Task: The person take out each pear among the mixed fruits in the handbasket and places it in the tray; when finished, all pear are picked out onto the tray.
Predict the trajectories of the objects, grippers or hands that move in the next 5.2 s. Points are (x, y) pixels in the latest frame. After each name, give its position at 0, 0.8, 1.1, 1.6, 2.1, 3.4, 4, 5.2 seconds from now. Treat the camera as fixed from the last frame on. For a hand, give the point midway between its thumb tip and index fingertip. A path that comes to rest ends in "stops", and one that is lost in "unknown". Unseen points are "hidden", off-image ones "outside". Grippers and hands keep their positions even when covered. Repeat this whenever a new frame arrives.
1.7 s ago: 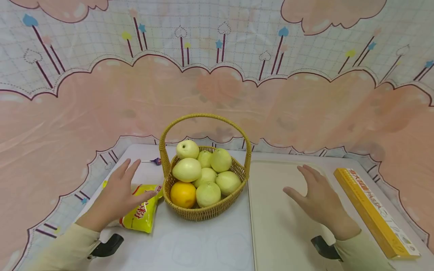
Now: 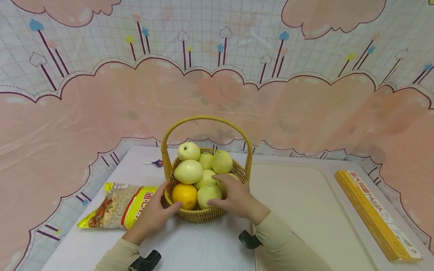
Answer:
pale green pear: (209, 196) (209, 197) (209, 197) (209, 197) (213, 188) (268, 177) (264, 170) (259, 164)
right hand: (206, 189) (201, 192) (201, 191) (201, 190) (207, 183) (263, 172) (259, 163) (254, 158)

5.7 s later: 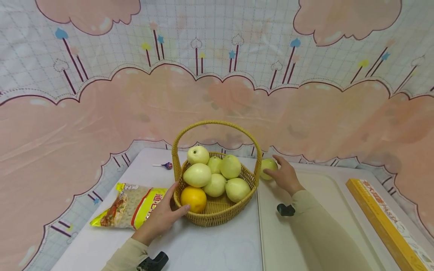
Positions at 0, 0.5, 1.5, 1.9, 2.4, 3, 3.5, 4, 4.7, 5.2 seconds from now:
pale yellow-green pear: (197, 175) (197, 175) (197, 175) (197, 175) (197, 175) (197, 175) (197, 175) (196, 175) (206, 176) (214, 179)
right hand: (265, 162) (269, 164) (255, 183) (241, 186) (215, 181) (197, 176) (194, 173) (191, 172) (201, 175) (207, 178)

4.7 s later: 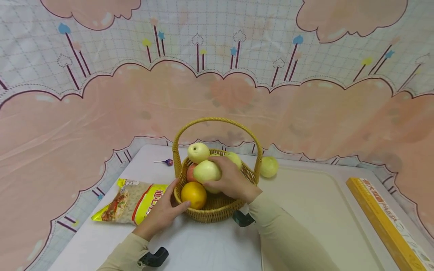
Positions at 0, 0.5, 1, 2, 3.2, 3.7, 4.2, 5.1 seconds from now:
pale yellow-green pear: (207, 172) (215, 176) (226, 180) (264, 183) (291, 168) (291, 168) (295, 170) (302, 171)
right hand: (202, 172) (208, 175) (219, 179) (255, 182) (287, 165) (287, 165) (292, 167) (299, 167)

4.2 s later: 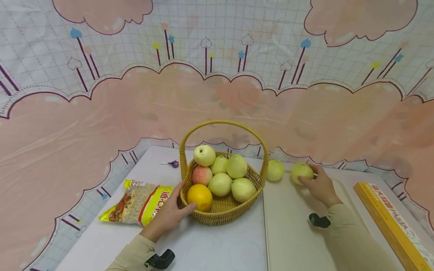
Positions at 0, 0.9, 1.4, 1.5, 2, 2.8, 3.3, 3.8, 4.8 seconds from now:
pale yellow-green pear: (302, 174) (309, 174) stops
right hand: (299, 170) (306, 171) (306, 170) (306, 170) (309, 171) (304, 172) (278, 183) (248, 190) (232, 183)

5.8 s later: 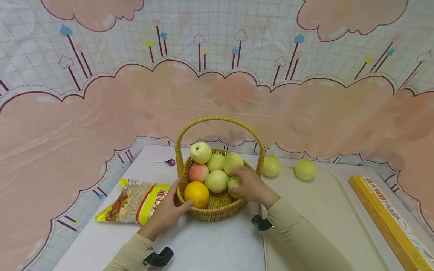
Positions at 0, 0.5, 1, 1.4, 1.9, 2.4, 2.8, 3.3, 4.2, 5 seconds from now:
pale green pear: (239, 186) (239, 186) (238, 187) (236, 185) (238, 184) (246, 186) (247, 186) (250, 187) (277, 186) (275, 189)
right hand: (225, 182) (224, 184) (226, 182) (227, 178) (231, 175) (240, 178) (240, 181) (245, 182) (273, 182) (271, 184)

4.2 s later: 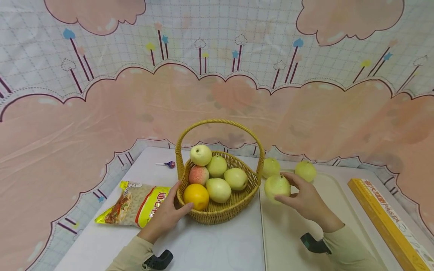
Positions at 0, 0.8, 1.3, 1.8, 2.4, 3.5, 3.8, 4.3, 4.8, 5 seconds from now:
right hand: (273, 185) (271, 186) (268, 185) (267, 183) (267, 182) (277, 179) (267, 184) (239, 185) (222, 183) (218, 183)

